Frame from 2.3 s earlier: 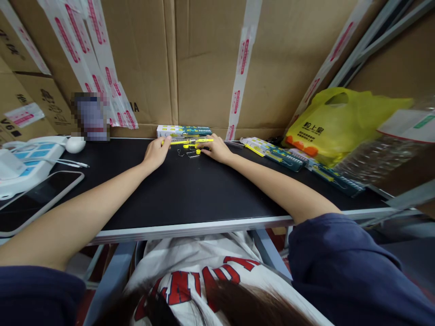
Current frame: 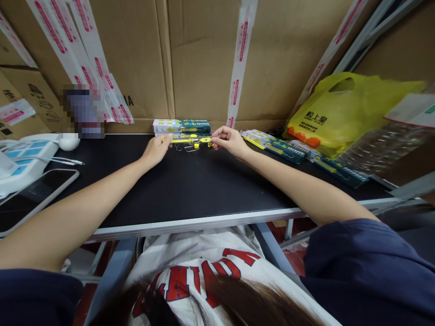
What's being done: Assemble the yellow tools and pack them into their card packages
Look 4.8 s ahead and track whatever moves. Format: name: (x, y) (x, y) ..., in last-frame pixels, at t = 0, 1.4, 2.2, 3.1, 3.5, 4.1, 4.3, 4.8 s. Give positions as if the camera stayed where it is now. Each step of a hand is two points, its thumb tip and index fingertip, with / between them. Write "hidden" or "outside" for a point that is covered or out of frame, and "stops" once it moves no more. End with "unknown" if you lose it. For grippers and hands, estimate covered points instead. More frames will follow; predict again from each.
small yellow collar piece: (214, 144) (217, 136) (216, 138) (218, 136) (220, 138) (213, 136) (213, 137) (215, 133)
right hand: (209, 139)/(214, 137) (217, 132)/(226, 132) (209, 130)/(219, 137) (213, 129)/(222, 133) (214, 126)/(220, 134) (209, 134)/(217, 135) (209, 134)/(217, 136) (213, 137)/(214, 131)

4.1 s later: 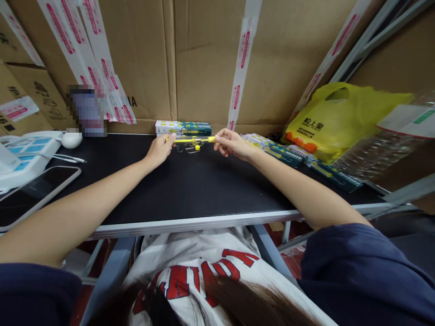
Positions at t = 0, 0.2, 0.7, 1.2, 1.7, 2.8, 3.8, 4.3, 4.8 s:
small yellow collar piece: (215, 139) (215, 139) (217, 136) (215, 138) (215, 139) (215, 132) (208, 129) (209, 130) (214, 140)
small yellow end cap: (197, 148) (197, 148) (197, 148) (197, 148) (197, 148) (197, 148) (197, 148) (200, 145) (223, 140)
left hand: (174, 134)/(172, 145) (175, 134)/(174, 146) (176, 133)/(175, 147) (176, 131)/(174, 145) (178, 137)/(174, 144) (184, 144)/(181, 144) (179, 142)/(177, 142) (180, 142)/(177, 142) (184, 147)/(181, 147)
right hand: (211, 137)/(218, 137) (211, 137)/(218, 139) (214, 139)/(216, 134) (212, 143)/(216, 138) (212, 144)/(214, 138) (212, 137)/(215, 133) (209, 138)/(211, 135) (202, 149)/(200, 146) (221, 135)/(227, 136)

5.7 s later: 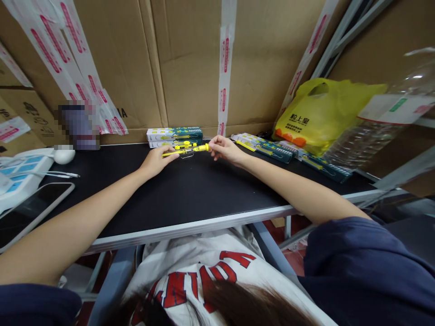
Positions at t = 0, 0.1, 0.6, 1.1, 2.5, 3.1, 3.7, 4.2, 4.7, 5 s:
left hand: (179, 155)/(175, 155) (179, 155)/(175, 155) (179, 155)/(175, 156) (179, 155)/(176, 155) (175, 148)/(167, 140) (172, 144)/(165, 148) stops

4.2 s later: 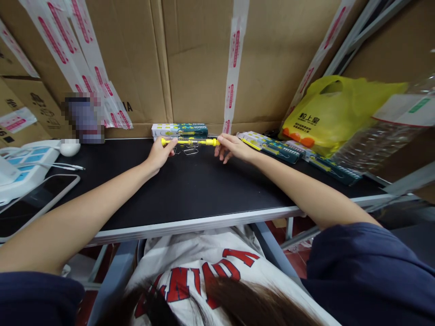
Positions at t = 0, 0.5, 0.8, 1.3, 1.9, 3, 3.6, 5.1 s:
small yellow end cap: (217, 142) (218, 142) (218, 144) (217, 144) (217, 144) (226, 169) hidden (221, 143)
right hand: (215, 138)/(219, 144) (213, 147)/(217, 139) (212, 147)/(215, 141) (211, 148)/(215, 142) (209, 148)/(214, 142) (209, 150)/(214, 143) (226, 177)/(233, 172) (217, 148)/(222, 143)

